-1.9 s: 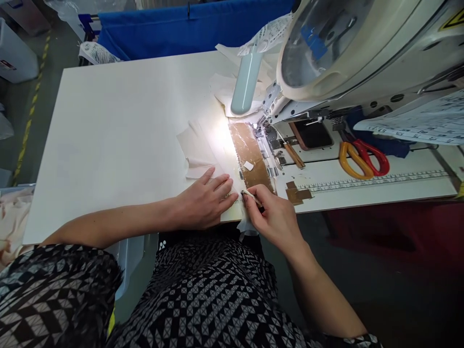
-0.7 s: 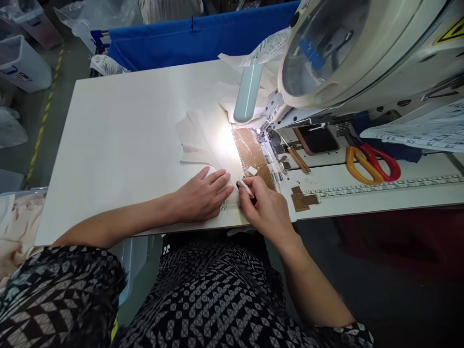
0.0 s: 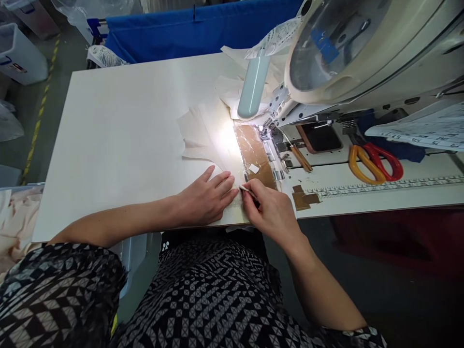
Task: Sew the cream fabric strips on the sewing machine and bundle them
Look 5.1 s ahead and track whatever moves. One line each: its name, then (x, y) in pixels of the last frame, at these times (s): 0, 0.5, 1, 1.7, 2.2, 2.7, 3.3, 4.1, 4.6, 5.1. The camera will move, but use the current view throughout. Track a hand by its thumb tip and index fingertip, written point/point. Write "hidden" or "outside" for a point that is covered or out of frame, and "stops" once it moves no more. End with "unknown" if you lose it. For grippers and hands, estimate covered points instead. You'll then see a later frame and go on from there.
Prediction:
cream fabric strip: (218, 153) (219, 153) (219, 153) (222, 153) (223, 156) (224, 156) (227, 158) (228, 161) (226, 159) (227, 154)
small white-handled seam tool: (248, 191) (254, 191) (248, 189) (248, 188) (266, 195) (255, 200) (277, 207) (258, 207) (265, 212) (254, 187)
left hand: (224, 206)/(235, 190) (223, 204)/(237, 191) (223, 203)/(237, 192) (223, 203)/(238, 191) (226, 208)/(237, 192) (229, 215)/(242, 198) (228, 210)/(239, 195) (231, 221)/(245, 205) (228, 211)/(239, 197) (225, 202)/(236, 188)
right hand: (244, 192)/(244, 197) (251, 192)/(251, 195) (244, 189)/(244, 194) (242, 187)/(243, 191) (257, 193)/(259, 197) (252, 199)/(251, 202) (270, 209)/(270, 213) (255, 206)/(254, 211) (265, 214)/(268, 223) (249, 187)/(252, 192)

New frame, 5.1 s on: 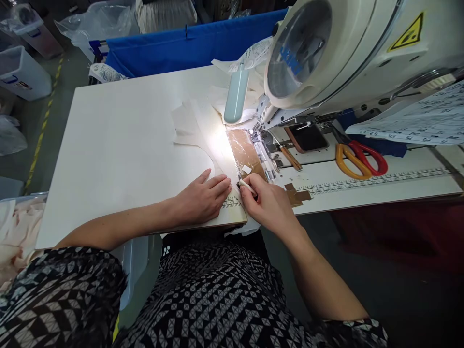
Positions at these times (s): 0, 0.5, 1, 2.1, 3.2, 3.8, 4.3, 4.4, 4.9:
cream fabric strip: (220, 157) (219, 158) (222, 161) (225, 165) (221, 160) stops
small white-handled seam tool: (246, 187) (242, 189) (254, 197) (261, 208) (250, 195) (246, 190) stops
left hand: (221, 203)/(230, 189) (221, 203)/(231, 189) (223, 209)/(234, 195) (234, 221)/(244, 206) (222, 200)/(229, 187) (226, 207)/(236, 195) stops
right hand: (243, 187)/(245, 192) (239, 189)/(243, 195) (249, 198)/(251, 204) (258, 209)/(263, 217) (249, 196)/(252, 202) (244, 191)/(246, 196) (245, 190)/(246, 195) (244, 190)/(245, 195) (243, 193)/(246, 199)

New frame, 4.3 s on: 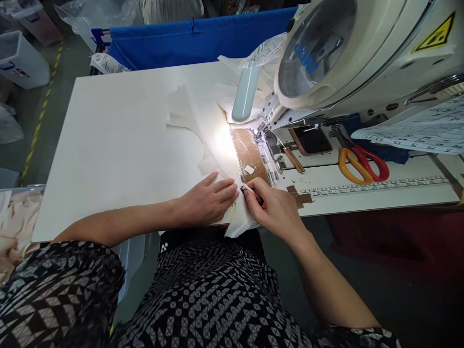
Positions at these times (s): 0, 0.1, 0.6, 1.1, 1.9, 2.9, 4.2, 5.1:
small white-handled seam tool: (249, 190) (250, 191) (247, 192) (266, 205) (263, 210) (247, 185) (268, 208) (254, 199)
left hand: (227, 205)/(237, 195) (227, 205)/(237, 194) (227, 204)/(237, 194) (228, 207)/(238, 195) (232, 215)/(242, 199) (230, 204)/(239, 190) (227, 210)/(241, 197) (228, 209)/(241, 198)
right hand: (247, 191)/(247, 195) (246, 190)/(247, 195) (245, 193)/(248, 200) (262, 206)/(265, 214) (261, 210)/(266, 219) (244, 186)/(248, 192) (264, 207)/(271, 215) (253, 203)/(255, 209)

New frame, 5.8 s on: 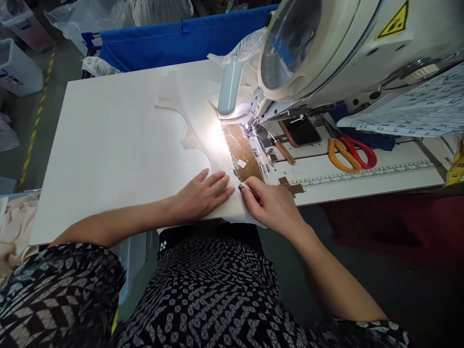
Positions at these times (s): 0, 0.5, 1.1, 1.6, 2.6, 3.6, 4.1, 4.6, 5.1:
cream fabric strip: (210, 145) (209, 145) (209, 142) (206, 143) (207, 143) (209, 144) (210, 145) (207, 139) (203, 135)
small white-handled seam tool: (246, 188) (248, 195) (244, 186) (246, 194) (250, 198) (257, 200) (255, 199) (256, 199) (250, 186)
left hand: (221, 201)/(232, 189) (221, 199)/(231, 189) (220, 197)/(230, 188) (220, 199)/(231, 188) (225, 209)/(236, 193) (225, 206)/(237, 195) (231, 214)/(244, 200) (222, 198)/(234, 189) (228, 205)/(238, 193)
right hand: (244, 189)/(248, 196) (246, 194)/(252, 201) (242, 187)/(245, 193) (247, 195)/(250, 201) (251, 199)/(255, 207) (255, 199)/(262, 206) (254, 200)/(259, 208) (257, 201)/(262, 208) (249, 189)/(257, 197)

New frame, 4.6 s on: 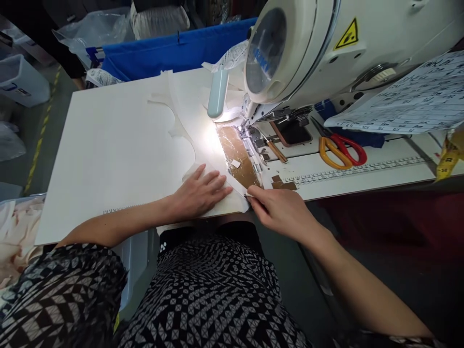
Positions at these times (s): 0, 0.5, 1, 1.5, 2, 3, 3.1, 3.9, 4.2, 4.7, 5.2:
cream fabric strip: (202, 141) (199, 138) (198, 138) (197, 138) (199, 138) (198, 149) (198, 149) (192, 155) (193, 159) (192, 163) (189, 195)
small white-handled seam tool: (251, 197) (244, 184) (240, 185) (255, 192) (249, 192) hidden hidden hidden hidden hidden hidden
left hand: (218, 197)/(230, 188) (224, 203)/(234, 192) (224, 202)/(234, 191) (224, 203)/(233, 192) (227, 206)/(237, 193) (214, 198)/(219, 199) (207, 201)/(216, 200) (197, 191)/(199, 197) (182, 188)/(187, 195) (198, 202)/(192, 208) (208, 238)/(213, 237)
right hand: (251, 198)/(256, 206) (244, 187)/(251, 194) (240, 186)/(245, 193) (253, 194)/(259, 202) (249, 192)/(254, 200) (322, 121)/(316, 124) (312, 141)/(309, 134) (210, 191)/(202, 190) (223, 180)/(219, 182) (223, 190)/(222, 194) (213, 220)/(207, 240)

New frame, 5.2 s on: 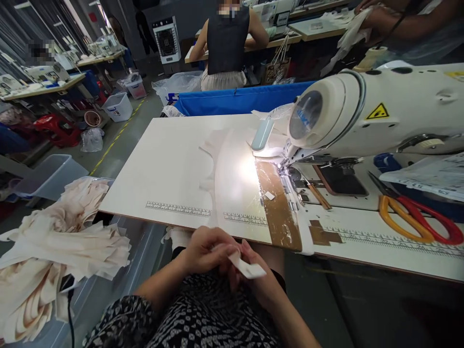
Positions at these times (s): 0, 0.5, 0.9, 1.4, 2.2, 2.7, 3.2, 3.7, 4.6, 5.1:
cream fabric strip: (221, 208) (232, 234) (232, 233) (235, 242) (251, 265) (247, 286) (301, 313) (292, 330) (322, 320) (359, 334)
left hand: (234, 246)/(236, 251) (221, 267)/(223, 271) (242, 253)/(236, 266) (238, 252)/(231, 270) (239, 286)/(242, 300) (229, 333)/(225, 344) (299, 324)/(299, 326) (315, 335)/(308, 329) (347, 332)/(306, 319) (302, 307)/(268, 309)
right hand: (239, 239)/(227, 259) (249, 263)/(249, 279) (258, 274)/(254, 284) (275, 275)/(274, 290) (252, 290)/(239, 270) (243, 276)/(239, 286) (326, 308)/(323, 332) (378, 346)/outside (361, 343)/outside outside

